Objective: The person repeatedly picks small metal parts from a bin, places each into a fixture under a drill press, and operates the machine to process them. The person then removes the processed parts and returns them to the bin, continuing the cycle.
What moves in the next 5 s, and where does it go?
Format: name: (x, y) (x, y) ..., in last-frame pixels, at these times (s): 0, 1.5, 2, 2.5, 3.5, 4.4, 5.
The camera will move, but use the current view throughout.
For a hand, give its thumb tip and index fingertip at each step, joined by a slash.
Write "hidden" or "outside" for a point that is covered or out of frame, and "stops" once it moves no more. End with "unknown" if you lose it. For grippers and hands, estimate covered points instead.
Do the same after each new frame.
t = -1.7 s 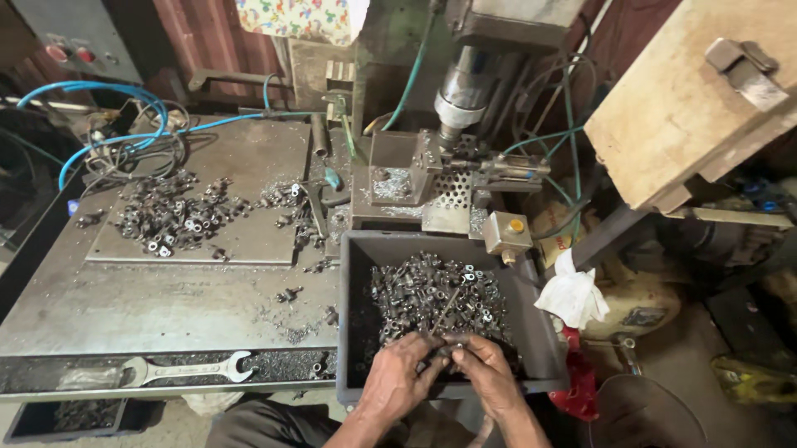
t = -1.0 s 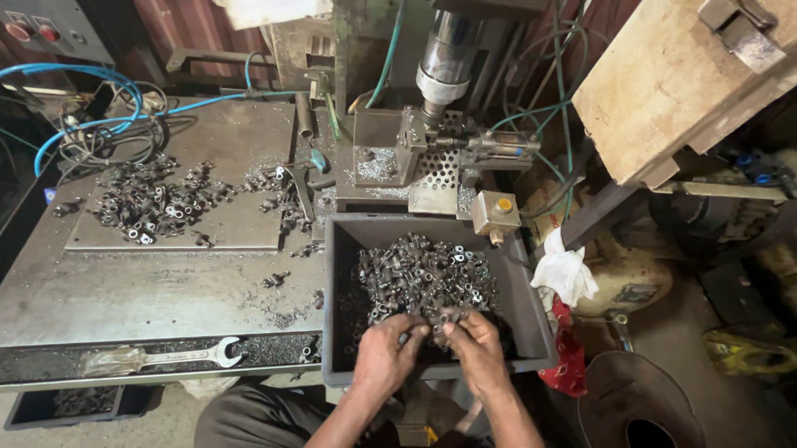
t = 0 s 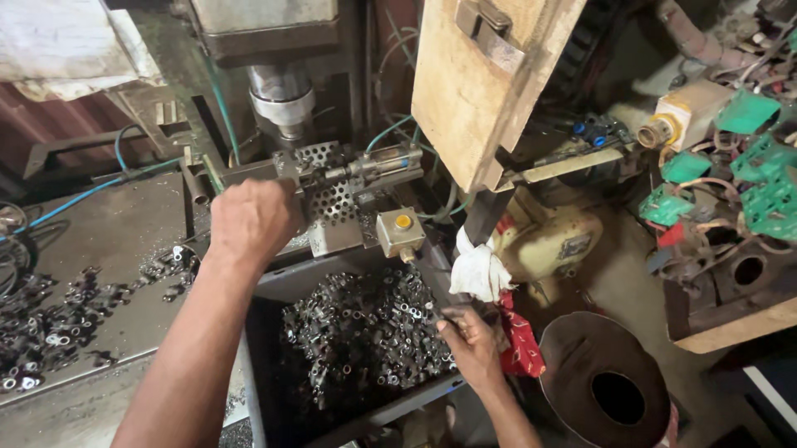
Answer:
thin metal rod: hidden hidden hidden (263, 315) (189, 349) (315, 325) (289, 327)
small dark metal part: (442, 316) (318, 189) (313, 177) stops
small dark metal part: hidden hidden hidden hidden (195, 369) (338, 350) (463, 295)
left hand: (284, 200)/(285, 202) (294, 375)/(294, 350) (290, 364)/(291, 343) (264, 356)/(262, 337) (192, 378)/(203, 360) (327, 368)/(324, 352) (299, 363)/(297, 351)
right hand: (441, 325)/(443, 313) (328, 186)/(330, 179) (396, 229)/(405, 210) (405, 250)/(418, 228) (412, 339)/(415, 326) (349, 362)/(340, 336) (459, 307)/(461, 289)

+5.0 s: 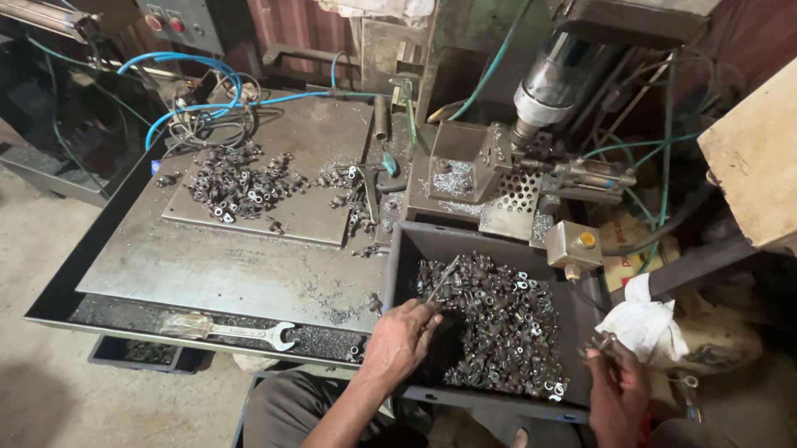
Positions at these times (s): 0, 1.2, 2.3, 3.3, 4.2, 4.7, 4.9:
small dark metal part: (598, 343) (589, 343) (603, 348) (515, 193) (510, 189) (508, 203) (517, 198)
left hand: (436, 319)/(436, 307) (426, 314)/(423, 294) (491, 175)/(478, 177) (413, 320)/(423, 295) stops
right hand: (588, 352)/(598, 336) (579, 350)/(589, 334) (590, 356)/(599, 349) (522, 191)/(521, 187) (491, 205)/(501, 198) (512, 192)/(518, 184) (521, 196)/(525, 184)

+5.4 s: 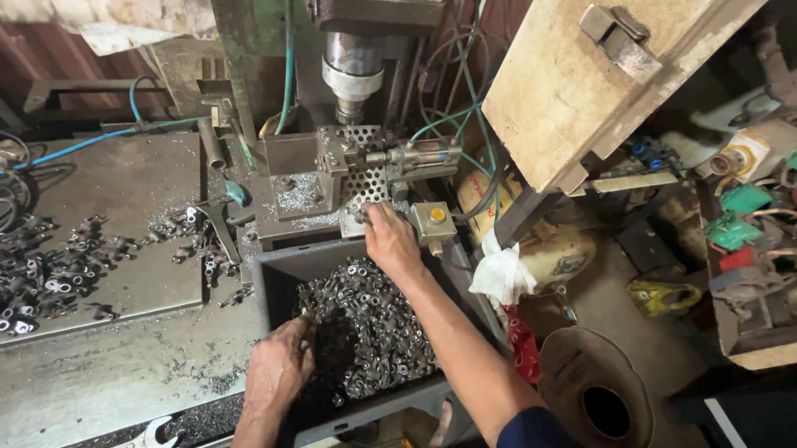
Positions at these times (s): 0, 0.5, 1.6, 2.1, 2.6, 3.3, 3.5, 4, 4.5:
thin metal rod: hidden hidden hidden (307, 293) (284, 288) stops
small dark metal part: (360, 215) (369, 198) (357, 159) stops
left hand: (307, 346)/(310, 318) (306, 347)/(310, 317) (305, 346)/(308, 315) (298, 344)/(304, 315) (284, 336)/(287, 307) (283, 341)/(284, 309) (282, 337)/(283, 306) (283, 339)/(286, 309) (288, 332)/(289, 310)
right hand: (367, 224)/(366, 212) (362, 199)/(364, 195) (419, 210)/(422, 198) (418, 245)/(424, 230) (362, 275)/(374, 266) (329, 365)/(330, 332) (302, 314)/(319, 271) (342, 349)/(336, 306) (385, 316)/(383, 289)

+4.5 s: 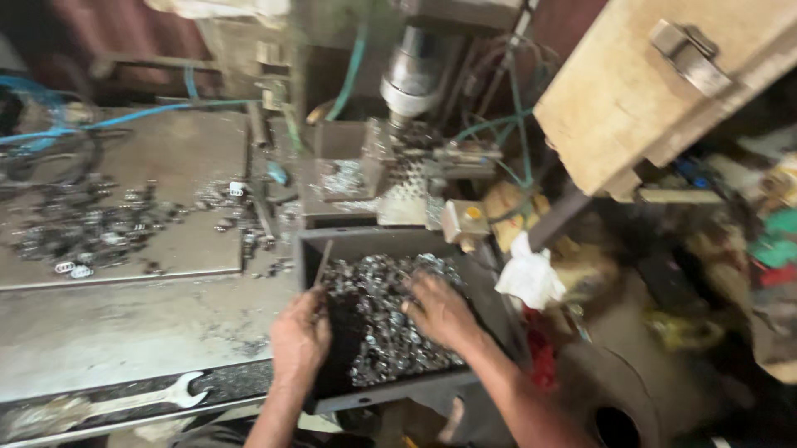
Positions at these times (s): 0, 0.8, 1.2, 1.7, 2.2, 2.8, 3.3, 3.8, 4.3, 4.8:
thin metal rod: (323, 266) (236, 279) (244, 209) (246, 202) (243, 269) (252, 239) (258, 261) (425, 313) hidden hidden
small dark metal part: hidden hidden hidden hidden hidden hidden (255, 266) (432, 333) (450, 336) (445, 336)
bunch of small metal parts: (232, 204) (232, 204) (232, 204) (238, 209) (273, 309) (267, 305) stops
left hand: (319, 309)/(323, 289) (244, 299)/(242, 288) (252, 238)/(246, 218) (254, 232)/(259, 221) (259, 305)/(252, 289) (252, 261)/(260, 248) (261, 271)/(259, 264) (417, 348)/(417, 335) (370, 209)/(367, 201) (378, 159)/(367, 167)
right hand: (410, 308)/(410, 282) (405, 358)/(411, 329) (415, 357)/(422, 330) (418, 371)/(426, 345) (416, 367)/(425, 341) (413, 366)/(422, 342) (404, 359)/(415, 336) (409, 355)/(407, 329) (434, 345)/(441, 324) (431, 348)/(439, 329)

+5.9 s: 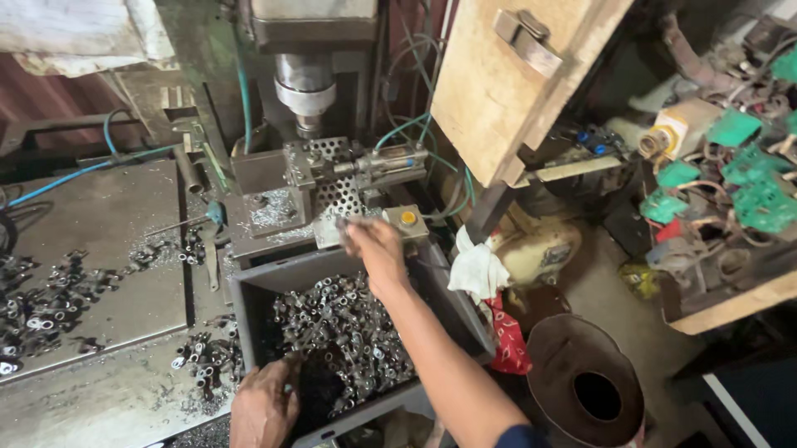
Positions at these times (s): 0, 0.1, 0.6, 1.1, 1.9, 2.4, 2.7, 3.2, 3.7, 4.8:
thin metal rod: hidden hidden hidden hidden (171, 335) (149, 372) (215, 357) (336, 328) (298, 352) hidden
small dark metal part: (345, 225) (339, 211) (327, 178) (322, 171) stops
small dark metal part: hidden hidden hidden hidden (184, 354) (166, 396) (248, 380) (352, 370) (432, 317) (457, 307)
left hand: (291, 389)/(295, 356) (291, 390)/(295, 354) (293, 394)/(297, 357) (292, 382)/(293, 355) (187, 356)/(184, 344) (180, 390)/(168, 377) (245, 383)/(240, 370) (342, 379)/(340, 364) (309, 380)/(305, 351) (288, 179)/(287, 185)
right hand: (354, 231)/(352, 226) (344, 206)/(345, 202) (332, 181)/(331, 176) (400, 226)/(405, 213) (424, 337)/(429, 319) (440, 327)/(434, 312) (374, 352)/(376, 315) (355, 384)/(350, 361) (431, 330)/(432, 311) (455, 318)/(456, 307)

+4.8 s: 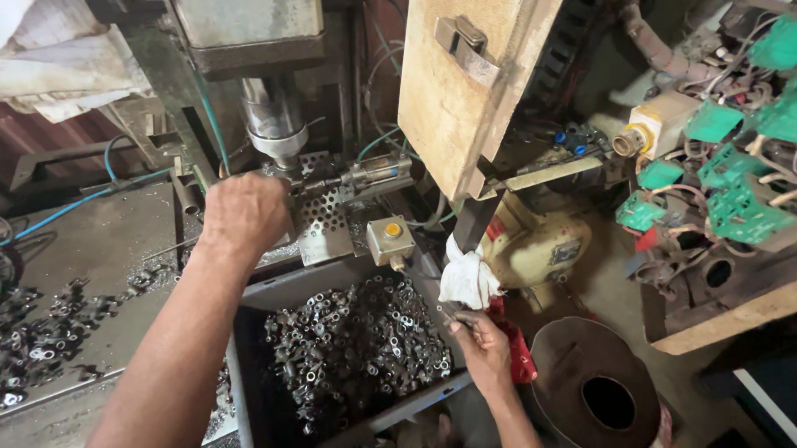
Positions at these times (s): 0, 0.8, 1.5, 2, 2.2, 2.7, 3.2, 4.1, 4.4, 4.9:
thin metal rod: hidden hidden hidden hidden hidden hidden hidden (196, 362) (196, 353) (177, 364)
small dark metal part: (453, 317) (420, 291) (314, 196) (310, 188) stops
small dark metal part: hidden hidden hidden hidden hidden hidden hidden (207, 357) (207, 351) (179, 387)
left hand: (268, 197)/(268, 203) (284, 344)/(282, 334) (290, 379)/(289, 357) (290, 379)/(289, 351) (288, 376)/(288, 351) (286, 373)/(287, 345) (199, 392)/(196, 371) (197, 388)/(203, 358) (204, 379)/(205, 352) (193, 377)/(185, 358)
right hand: (454, 327)/(455, 315) (434, 298)/(430, 286) (324, 194)/(326, 193) (323, 189)/(326, 188) (326, 199)/(326, 193) (386, 241)/(394, 226) (437, 315)/(445, 291) (434, 325)/(436, 311) stops

